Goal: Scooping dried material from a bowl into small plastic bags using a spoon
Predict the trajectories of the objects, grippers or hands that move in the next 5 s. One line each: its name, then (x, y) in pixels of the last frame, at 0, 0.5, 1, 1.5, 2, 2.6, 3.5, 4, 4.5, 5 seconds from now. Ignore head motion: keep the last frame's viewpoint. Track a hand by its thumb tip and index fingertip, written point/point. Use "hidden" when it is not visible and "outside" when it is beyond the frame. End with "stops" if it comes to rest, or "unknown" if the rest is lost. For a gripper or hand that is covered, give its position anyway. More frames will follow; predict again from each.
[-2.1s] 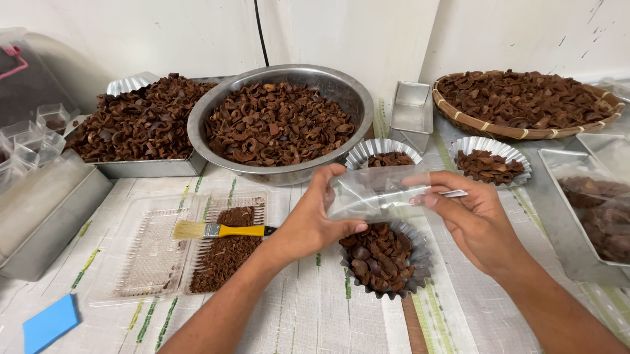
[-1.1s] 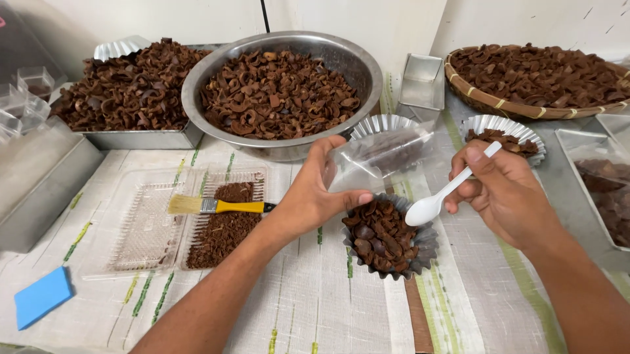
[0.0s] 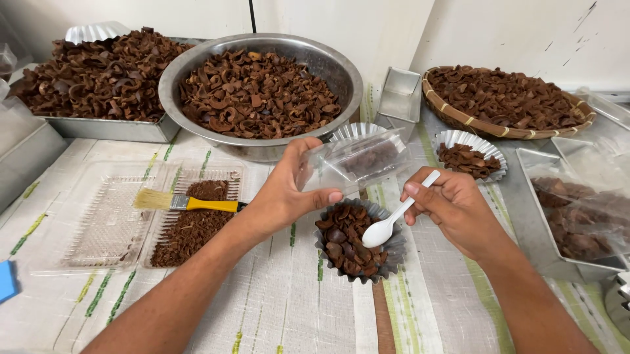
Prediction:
clear plastic bag: (354, 164) (359, 163) (376, 179) (373, 172) (368, 170) (370, 177) (365, 169) (357, 157) (358, 161) (366, 173)
white plastic spoon: (401, 210) (397, 212) (388, 219) (394, 199) (432, 181) (411, 195) (389, 205) (388, 200) (436, 176) (430, 156)
dark fluted metal tin of dried pieces: (360, 240) (360, 240) (368, 244) (368, 213) (359, 219) stops
left hand: (344, 199)/(322, 147) (354, 203)/(332, 155) (380, 218)/(348, 171) (377, 207)/(341, 159) (362, 202)/(336, 163) (375, 212)/(342, 169) (373, 208)/(336, 163) (348, 190)/(312, 149) (345, 193)/(319, 149) (351, 208)/(334, 161)
right hand: (408, 187)/(401, 199) (404, 190)/(396, 199) (381, 213)/(367, 212) (394, 196)/(380, 190) (429, 184)/(423, 184) (412, 187)/(399, 190) (409, 185)/(395, 194) (421, 177)/(404, 183) (475, 155)/(467, 157) (476, 139)/(461, 143)

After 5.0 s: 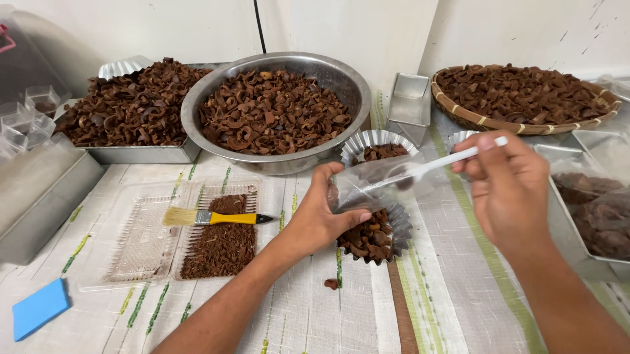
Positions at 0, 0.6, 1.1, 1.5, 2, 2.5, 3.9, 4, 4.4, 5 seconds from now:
clear plastic bag: (379, 182) (371, 175) (367, 175) (376, 176) (368, 173) (367, 169) (383, 187) (382, 188) (384, 188) (376, 181)
white plastic spoon: (441, 162) (346, 296) (398, 298) (484, 184) hidden hidden (419, 213) (415, 215) (416, 210) (413, 207)
small brown dried chunk: (332, 283) (330, 286) (363, 281) hidden hidden hidden hidden hidden hidden hidden
left hand: (366, 216)/(347, 172) (363, 206)/(343, 168) (362, 210)/(343, 166) (363, 214)/(347, 168) (367, 209)/(341, 167) (365, 202)/(338, 166) (376, 218)/(347, 176) (376, 217)/(347, 177) (378, 218)/(347, 176) (375, 212)/(341, 171)
right hand: (486, 143)/(471, 148) (343, 304)/(339, 288) (380, 283)/(373, 274) (448, 157)/(446, 154) unknown

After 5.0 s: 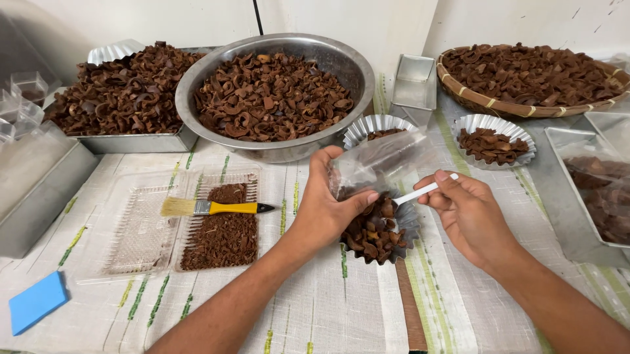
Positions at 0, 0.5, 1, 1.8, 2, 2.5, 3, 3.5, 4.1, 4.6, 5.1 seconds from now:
clear plastic bag: (381, 165) (369, 155) (368, 154) (372, 157) (374, 160) (371, 162) (334, 129) (377, 161) (382, 170) stops
white plastic spoon: (418, 192) (429, 185) (436, 183) (520, 131) (497, 117) (472, 127) (452, 175) (417, 188) (405, 203) stops
left hand: (380, 198)/(344, 156) (360, 187)/(333, 144) (358, 184)/(332, 144) (362, 192)/(338, 149) (364, 194)/(341, 151) (364, 193)/(342, 151) (331, 176)/(328, 150) (365, 197)/(352, 163) (378, 201)/(354, 164) stops
right hand: (441, 175)/(422, 184) (455, 167)/(435, 176) (464, 162)/(446, 173) (564, 99)/(541, 115) (537, 89)/(527, 102) (518, 101)/(504, 115) (491, 148)/(479, 160) (437, 175)/(419, 186) (418, 191)/(404, 199) (425, 188)/(410, 189) (421, 188)/(405, 193)

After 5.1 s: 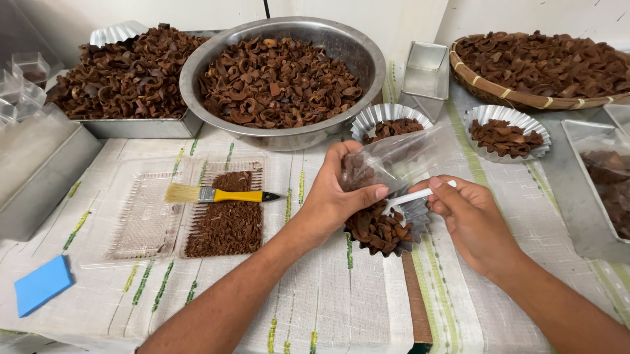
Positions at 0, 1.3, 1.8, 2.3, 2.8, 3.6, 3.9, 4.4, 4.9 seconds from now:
clear plastic bag: (396, 161) (386, 151) (379, 144) (385, 149) (382, 152) (373, 149) (376, 152) (380, 145) (377, 147)
white plastic spoon: (416, 195) (422, 187) (467, 178) (527, 114) (500, 117) (378, 254) (339, 298) (327, 280) (479, 120)
left hand: (391, 192)/(365, 153) (379, 185)/(355, 145) (372, 181)/(345, 138) (375, 187)/(349, 140) (374, 185)/(348, 141) (352, 171)/(352, 140) (354, 174)/(353, 143) stops
right hand: (432, 179)/(415, 184) (456, 170)/(436, 175) (506, 157)/(490, 168) (584, 87)/(570, 109) (552, 91)/(545, 111) (528, 253)/(517, 238) (344, 305)/(336, 263) (355, 293)/(338, 272) (441, 130)/(431, 102)

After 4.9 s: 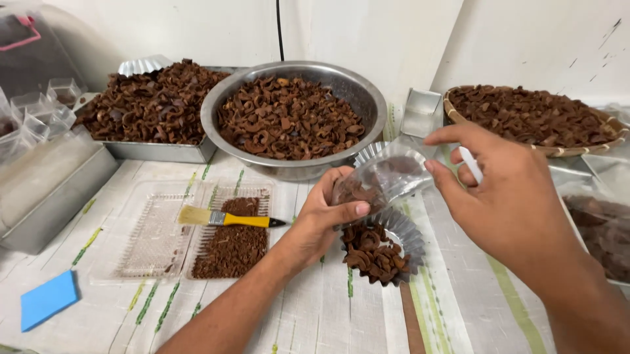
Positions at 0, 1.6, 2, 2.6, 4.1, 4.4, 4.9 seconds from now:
white plastic spoon: (471, 165) (391, 318) (395, 317) (485, 192) (442, 207) (442, 208) (467, 199)
left hand: (365, 208)/(358, 180) (378, 214)/(366, 185) (376, 214)/(365, 183) (371, 217)/(361, 183) (390, 232)/(359, 169) (386, 225)/(358, 179) (384, 219)/(354, 181)
right hand: (440, 171)/(431, 148) outside/(305, 344) outside/(325, 333) (436, 171)/(434, 153) (419, 180)/(403, 188) (429, 194)/(416, 202) (507, 170)/(483, 171)

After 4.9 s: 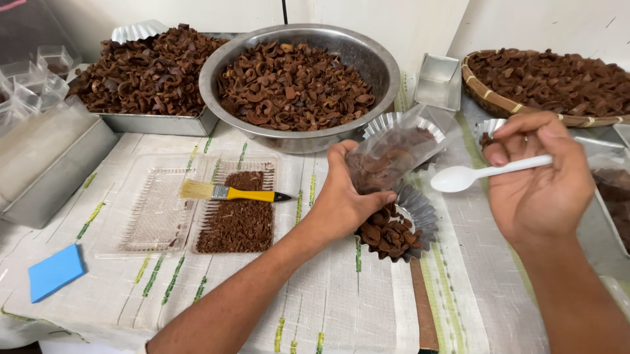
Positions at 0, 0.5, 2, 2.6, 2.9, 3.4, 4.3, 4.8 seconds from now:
clear plastic bag: (399, 152) (396, 159) (414, 166) (417, 174) (416, 173) (409, 164) (392, 149) (390, 148)
white plastic spoon: (489, 171) (429, 185) (436, 194) (438, 235) (437, 231) (437, 211) (436, 206) (440, 205)
left hand: (394, 193)/(363, 153) (396, 196)/(364, 154) (404, 205)/(373, 159) (406, 209)/(375, 160) (405, 209)/(376, 160) (401, 201)/(370, 155) (388, 186)/(352, 142) (384, 184)/(349, 141)
right hand: (537, 139)/(509, 140) (434, 170)/(433, 172) (456, 186)/(444, 188) (463, 232)/(439, 230) (446, 230)/(422, 225) (457, 204)/(432, 206) (467, 206)/(449, 208) (475, 203)/(457, 208)

